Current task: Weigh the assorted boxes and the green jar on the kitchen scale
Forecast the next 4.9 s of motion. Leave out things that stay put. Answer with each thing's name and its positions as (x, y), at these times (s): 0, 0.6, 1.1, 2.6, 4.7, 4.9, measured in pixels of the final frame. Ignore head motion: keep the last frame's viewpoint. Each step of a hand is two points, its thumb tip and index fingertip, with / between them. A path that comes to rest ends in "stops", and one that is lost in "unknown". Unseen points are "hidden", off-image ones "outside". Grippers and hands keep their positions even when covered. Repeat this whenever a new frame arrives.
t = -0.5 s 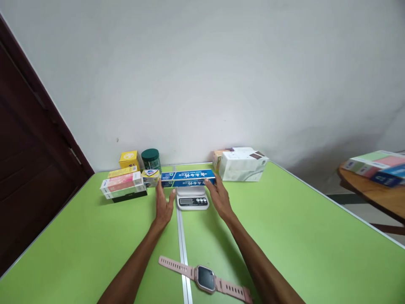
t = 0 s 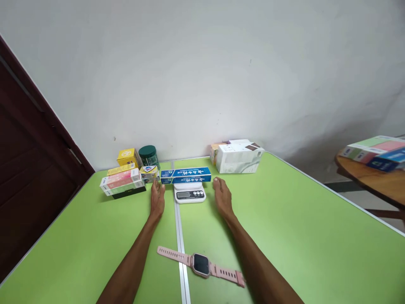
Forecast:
blue toothpaste box: (185, 176) (185, 176) (207, 174) (246, 187) stops
left hand: (163, 184)/(156, 178) (169, 187)/(158, 178) (193, 193)/(179, 176) (193, 201)/(187, 183) (171, 189)/(164, 183) (169, 189)/(164, 184)
right hand: (217, 180)/(213, 178) (209, 181)/(211, 175) (238, 178)/(236, 171) (243, 187)/(248, 184) (218, 191)/(218, 189) (225, 194)/(225, 193)

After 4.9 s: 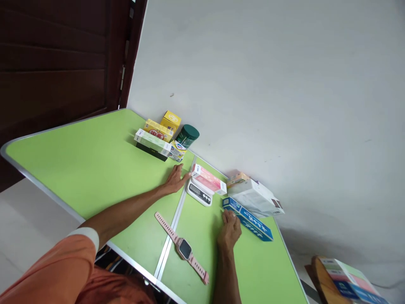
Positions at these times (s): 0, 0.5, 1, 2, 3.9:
pink and white box: (208, 179) (208, 179) (215, 179) (262, 215) (256, 214)
light green and white box: (153, 141) (153, 141) (153, 141) (153, 141) (211, 176)
left hand: (190, 174)/(185, 164) (195, 180)/(190, 165) (206, 188)/(199, 167) (256, 246)/(253, 211) (200, 189)/(193, 164)
right hand: (234, 214)/(228, 210) (230, 204)/(228, 199) (237, 186)/(229, 183) (270, 230)/(261, 228) (228, 186)/(224, 183)

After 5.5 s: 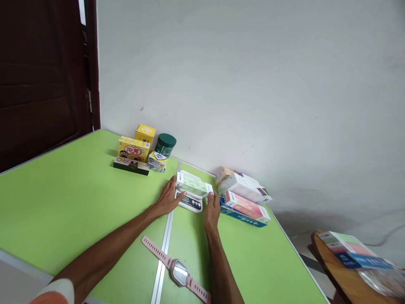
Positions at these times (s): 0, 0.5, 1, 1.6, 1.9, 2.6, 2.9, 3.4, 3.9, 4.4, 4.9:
light green and white box: (194, 184) (235, 192) (257, 203) stops
black and white box: (132, 165) (132, 165) (132, 165) (132, 165) (132, 165) (138, 169) (173, 175) (193, 183) stops
left hand: (185, 193)/(175, 177) (229, 207)/(213, 178) (254, 216)/(237, 189) (184, 195)/(174, 170) (126, 164)/(108, 154) (130, 167)/(119, 157) (164, 183)/(153, 165) (186, 190)/(178, 173) (166, 188)/(160, 176) (164, 190)/(158, 178) (164, 191)/(159, 178)
right hand: (211, 193)/(211, 188) (258, 207)/(256, 201) (278, 210)/(280, 210) (239, 211)/(243, 200) (155, 182)/(159, 173) (150, 176)/(157, 170) (190, 184)/(195, 176) (209, 189)/(212, 186) (214, 205)/(214, 202) (212, 208)/(213, 203) (211, 208)/(212, 204)

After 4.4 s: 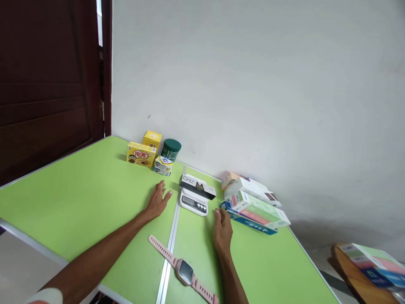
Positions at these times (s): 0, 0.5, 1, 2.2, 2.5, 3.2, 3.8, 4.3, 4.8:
black and white box: (197, 187) (197, 187) (197, 187) (200, 185) (246, 191) (272, 203) stops
small yellow and white soap box pack: (163, 165) (163, 165) (163, 165) (163, 165) (163, 165) (163, 165) (163, 165) (164, 165) (160, 183)
left hand: (170, 192)/(165, 181) (170, 193)/(165, 181) (170, 194)/(166, 181) (193, 189)/(183, 176) (237, 197)/(222, 176) (258, 215)/(243, 186) (150, 176)/(144, 166) (161, 173)/(156, 164) (153, 190)/(150, 183)
right hand: (217, 211)/(218, 208) (217, 211)/(218, 208) (216, 211)/(217, 207) (218, 192)/(218, 188) (272, 203)/(271, 196) (297, 217)/(310, 218) (169, 175)/(178, 169) (163, 165)/(169, 164) (159, 187)/(166, 182)

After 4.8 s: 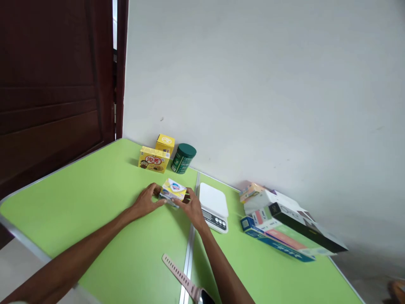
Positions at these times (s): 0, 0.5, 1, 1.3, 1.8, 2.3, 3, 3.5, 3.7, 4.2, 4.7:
small yellow and white soap box pack: (173, 193) (172, 201) (218, 196) (221, 196) (218, 198) (218, 198) (221, 197) (271, 231) (293, 262) (323, 286) (315, 276)
left hand: (165, 200)/(161, 192) (165, 212)/(167, 196) (209, 208)/(208, 191) (214, 207)/(210, 188) (187, 195)/(181, 190) (188, 201)/(183, 190) (211, 206)/(208, 190) (254, 238)/(252, 216) (278, 272)/(272, 244) (312, 297)/(299, 265) (262, 261)/(258, 233)
right hand: (172, 197)/(179, 191) (172, 214)/(178, 204) (219, 208)/(220, 198) (222, 206)/(222, 195) (239, 227)/(235, 221) (237, 227)/(235, 221) (221, 205)/(224, 192) (269, 242)/(272, 224) (299, 278)/(294, 254) (322, 295)/(327, 299) unknown

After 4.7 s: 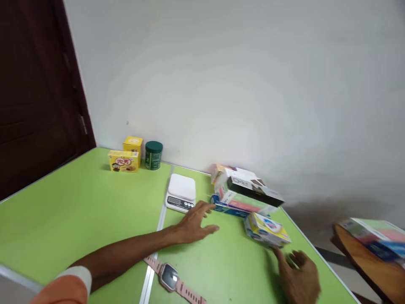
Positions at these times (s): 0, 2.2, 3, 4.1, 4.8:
yellow snack box with red lettering: (123, 161) (182, 183) (182, 183) (225, 216) (233, 212)
left hand: (215, 227)/(213, 205) (170, 199)/(160, 177) (166, 198)/(154, 177) (214, 256)/(201, 209) (219, 247)/(209, 209)

